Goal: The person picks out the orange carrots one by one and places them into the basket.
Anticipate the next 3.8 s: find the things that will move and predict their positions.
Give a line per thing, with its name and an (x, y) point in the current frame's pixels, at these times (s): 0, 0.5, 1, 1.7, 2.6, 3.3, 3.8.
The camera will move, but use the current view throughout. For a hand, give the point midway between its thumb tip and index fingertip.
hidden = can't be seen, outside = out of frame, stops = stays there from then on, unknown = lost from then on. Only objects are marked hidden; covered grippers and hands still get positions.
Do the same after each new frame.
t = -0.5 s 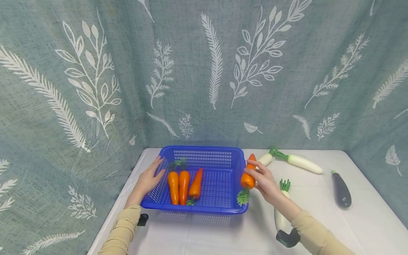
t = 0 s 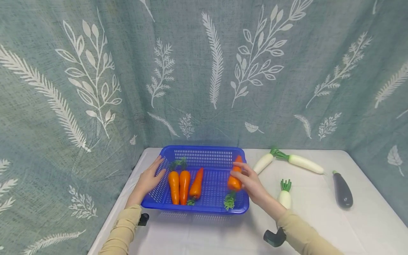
orange carrot with green leaves: (235, 177) (225, 179) (219, 183) (209, 184) (206, 188) stops
right hand: (224, 167) (213, 169) (208, 172) (196, 176) (196, 184) (198, 184) (205, 175)

